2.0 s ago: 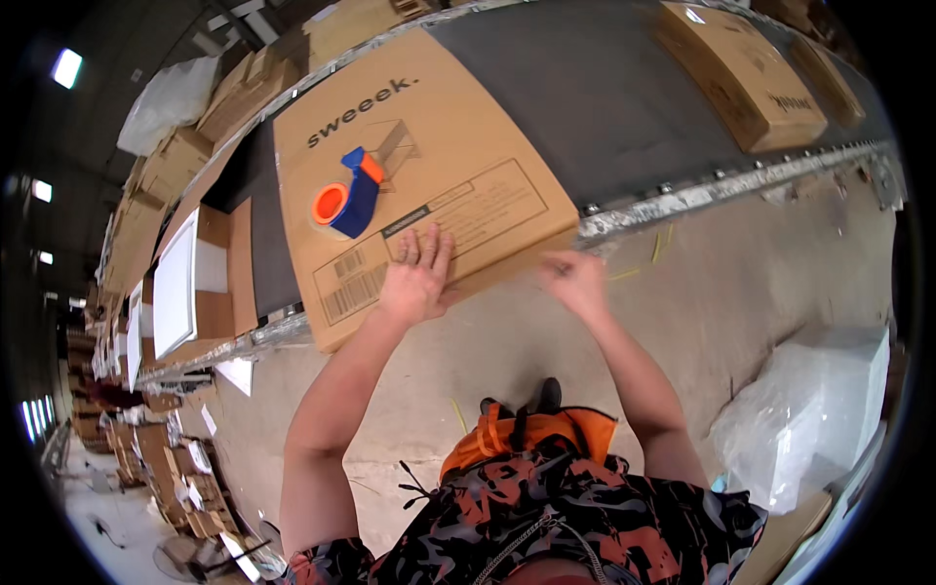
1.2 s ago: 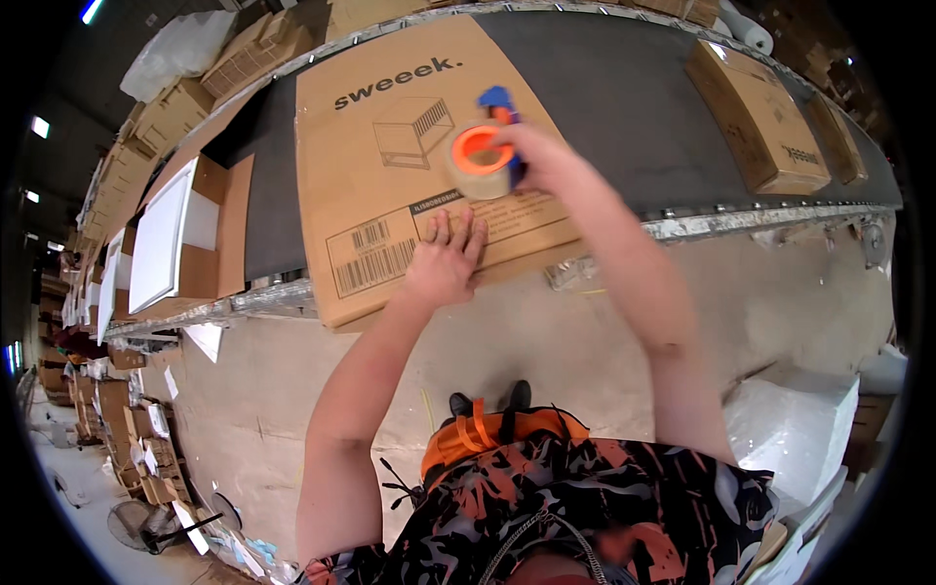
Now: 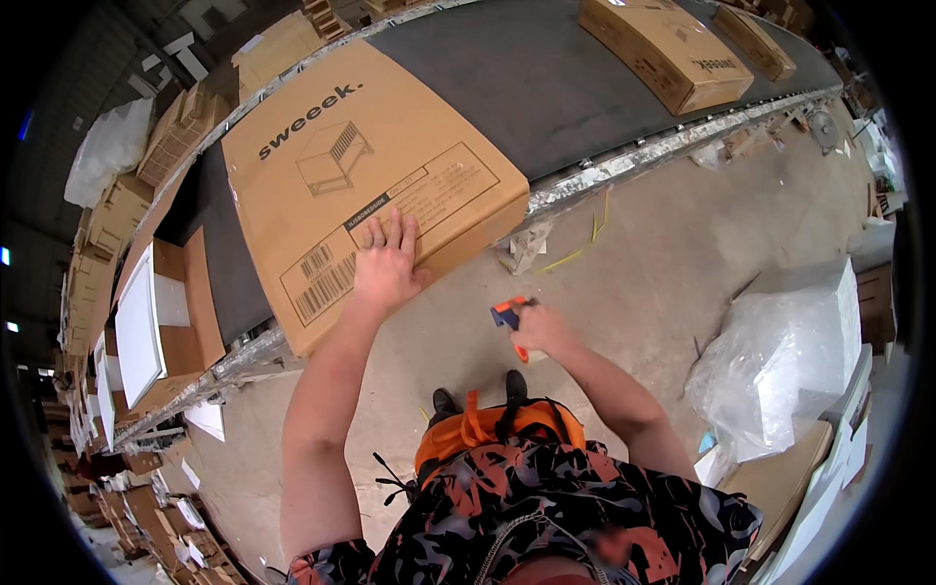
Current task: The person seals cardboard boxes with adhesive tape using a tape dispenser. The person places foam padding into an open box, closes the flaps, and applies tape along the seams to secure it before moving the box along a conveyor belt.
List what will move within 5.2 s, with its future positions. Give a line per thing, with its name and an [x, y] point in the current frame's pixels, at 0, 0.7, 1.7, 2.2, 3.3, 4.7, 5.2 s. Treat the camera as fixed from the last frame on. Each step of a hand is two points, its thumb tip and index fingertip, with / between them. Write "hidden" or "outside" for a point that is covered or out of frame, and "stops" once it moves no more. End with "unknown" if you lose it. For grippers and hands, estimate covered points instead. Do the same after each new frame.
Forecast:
large brown sweeek cardboard box: [366, 190] [348, 190] [363, 184] [366, 184] [381, 164] [359, 188] [374, 190]
blue and orange tape dispenser: [516, 326] [366, 305] [525, 325] [583, 235] [395, 338] [357, 372] [361, 369]
left hand: [420, 275]/[405, 217] [348, 341]/[315, 296] [350, 345]/[318, 305] [337, 362]/[305, 320] [459, 270]/[465, 249] [362, 340]/[409, 299] [369, 318]/[414, 292]
right hand: [517, 335]/[513, 313] [390, 321]/[379, 277] [540, 333]/[531, 305] [601, 246]/[586, 237] [406, 345]/[423, 315] [364, 377]/[384, 349] [367, 375]/[381, 346]

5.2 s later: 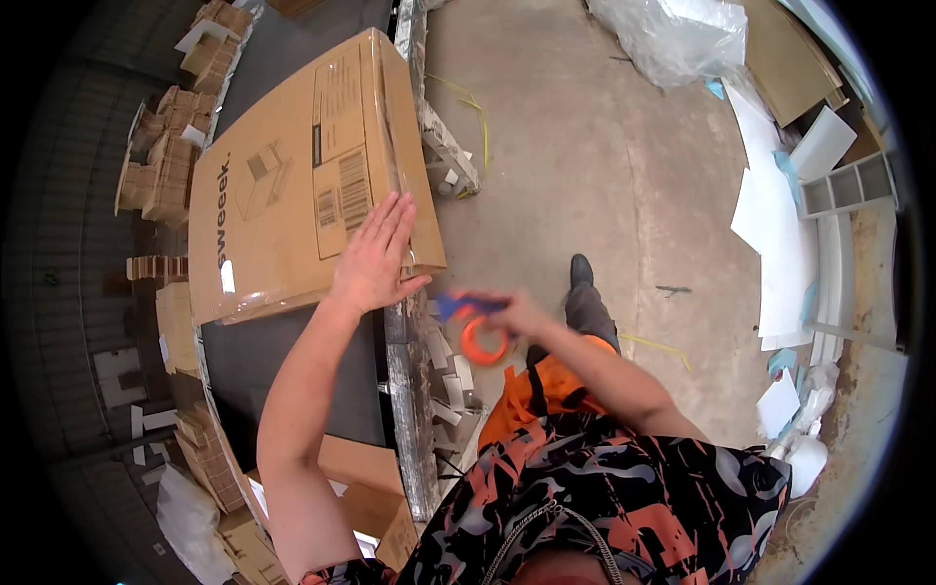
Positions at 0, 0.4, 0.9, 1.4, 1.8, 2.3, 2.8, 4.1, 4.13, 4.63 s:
large brown sweeek cardboard box: [300, 190] [302, 186] [307, 159] [306, 161] [296, 152] [263, 141] [280, 96] [295, 79] [290, 83] [302, 135]
blue and orange tape dispenser: [478, 325] [468, 302] [419, 329] [614, 176] [586, 108] [397, 70] [482, 57] [487, 72] [486, 71] [407, 43]
left hand: [423, 277]/[411, 200] [419, 274]/[406, 198] [444, 267]/[443, 225] [410, 132]/[405, 106] [399, 63]/[386, 67] [400, 65]/[342, 67] [403, 33]/[389, 44] [372, 31]/[374, 48] [371, 30]/[370, 45] [315, 180]/[290, 205]
right hand: [488, 325]/[466, 296] [479, 306]/[463, 277] [444, 343]/[428, 329] [616, 176]/[616, 157] [586, 99]/[589, 92] [399, 54]/[383, 65] [475, 39]/[447, 57] [488, 55]/[442, 66] [490, 50]/[447, 65] [418, 24]/[396, 37]

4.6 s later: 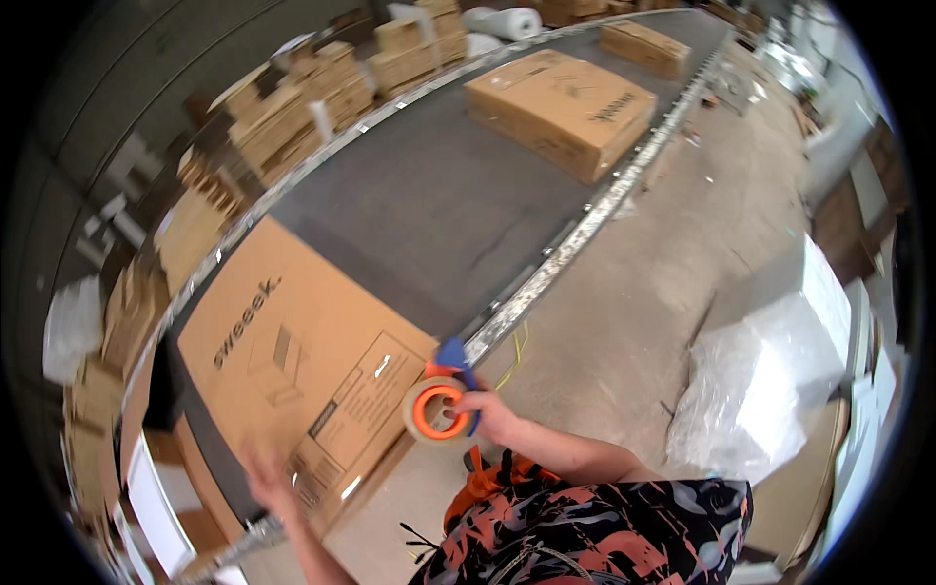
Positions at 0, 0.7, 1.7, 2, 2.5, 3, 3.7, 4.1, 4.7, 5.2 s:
large brown sweeek cardboard box: [304, 373] [310, 312] [334, 289] [341, 283] [362, 287] [378, 316] [376, 336] [398, 329] [402, 330] [408, 318]
blue and orange tape dispenser: [442, 398] [368, 190] [390, 336] stops
left hand: [275, 452]/[252, 440] [471, 408]/[477, 378] [255, 288]/[239, 289] [246, 269]/[240, 278] [249, 277]/[249, 290] [278, 414]/[285, 429] [314, 477]/[310, 465] [429, 439]/[410, 387] [438, 424]/[423, 374] [456, 404]/[446, 346]
right hand: [459, 408]/[445, 374] [422, 180]/[421, 176] [432, 289]/[458, 251] [419, 305]/[427, 286] [427, 284]/[439, 265] [443, 260]/[463, 262] [481, 386]/[456, 368] [486, 375]/[470, 360] [560, 350]/[536, 357] [536, 342]/[538, 320]

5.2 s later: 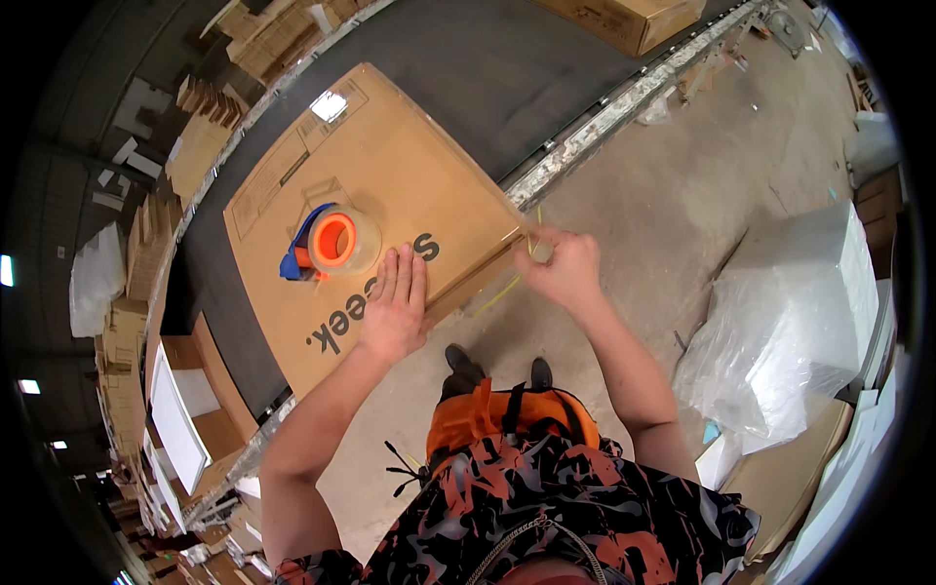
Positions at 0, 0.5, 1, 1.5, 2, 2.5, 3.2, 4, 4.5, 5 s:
large brown sweeek cardboard box: [366, 227] [347, 229] [363, 222] [356, 230] [363, 232] [362, 226] [355, 219] [381, 202] [403, 199] [406, 174]
blue and orange tape dispenser: [329, 243] [329, 243] [406, 167] [487, 260] [556, 290] [530, 378] [311, 366] [525, 359] [627, 234] [494, 329]
left hand: [426, 320]/[412, 257] [441, 310]/[437, 253] [450, 299]/[449, 243] [442, 296]/[440, 237] [441, 298]/[438, 237] [448, 292]/[438, 230] [378, 366]/[323, 312] [375, 366]/[395, 347] [360, 375]/[383, 360] [502, 278]/[531, 262]
right hand: [511, 261]/[521, 232] [454, 216]/[487, 153] [435, 149]/[434, 117] [496, 245]/[495, 224] [514, 307]/[513, 290] [533, 382]/[534, 357] [320, 333]/[331, 314] [542, 357]/[537, 328] [631, 246]/[616, 231] [502, 330]/[510, 294]

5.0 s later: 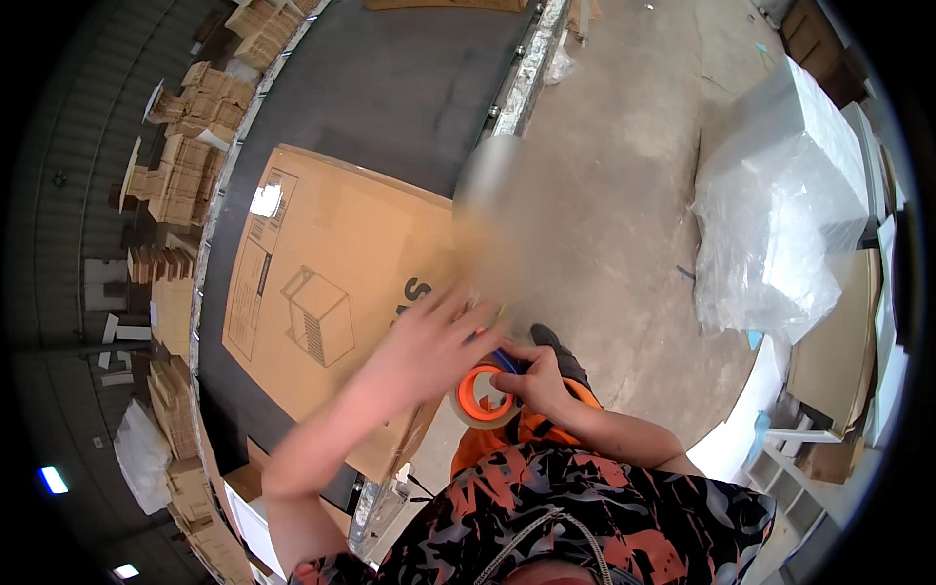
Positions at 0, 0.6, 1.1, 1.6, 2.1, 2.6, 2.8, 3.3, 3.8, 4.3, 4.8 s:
large brown sweeek cardboard box: [339, 300] [349, 297] [337, 315] [332, 325] [342, 328] [352, 331] [355, 330] [360, 329] [352, 255] [350, 252] [348, 238]
blue and orange tape dispenser: [486, 389] [463, 397] [393, 484] [420, 460] [402, 460] [452, 436] [442, 401] [366, 410] [643, 439] [648, 378] [639, 241]
left hand: [469, 345]/[488, 318] [486, 294]/[491, 277] [411, 437]/[418, 417] [386, 424]/[412, 390] unknown
right hand: [495, 382]/[490, 342] [475, 407]/[477, 365] [396, 491]/[401, 460] [427, 463]/[421, 435] [407, 465]/[413, 433] [454, 443]/[458, 413] [460, 417]/[468, 382] [371, 425]/[370, 405] [641, 441]/[658, 425] [646, 388]/[664, 366] [649, 249]/[652, 223]

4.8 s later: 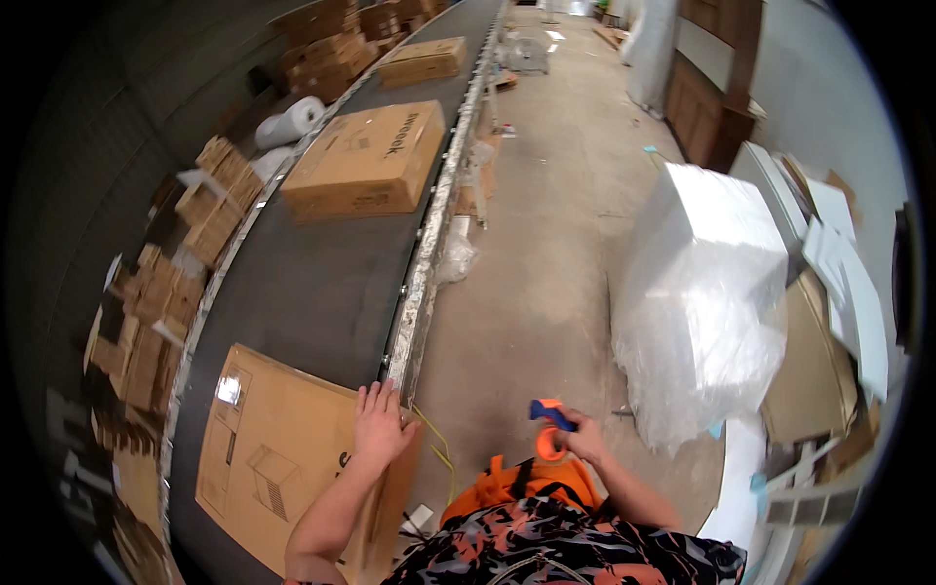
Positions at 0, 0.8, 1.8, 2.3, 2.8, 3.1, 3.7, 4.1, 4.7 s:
large brown sweeek cardboard box: [292, 468] [310, 414] [321, 392] [308, 416] [305, 413] [296, 439] [244, 419] [252, 416] [252, 416]
blue and orange tape dispenser: [551, 430] [479, 413] [482, 434] [488, 458] [468, 375] [418, 384] [339, 297] [314, 293] outside
left hand: [421, 421]/[401, 390] [440, 417]/[375, 368] [431, 399]/[377, 359] [424, 364]/[408, 382] [350, 443]/[317, 437] [364, 531]/[341, 537] [288, 442]/[272, 453] [299, 419]/[279, 434] [435, 444]/[454, 430]
right hand: [561, 435]/[562, 410] [478, 404]/[445, 406] [486, 425]/[455, 427] [507, 461]/[469, 443] [489, 373]/[455, 358] [437, 382]/[412, 362] [352, 295]/[339, 293] [318, 293]/[310, 293] outside

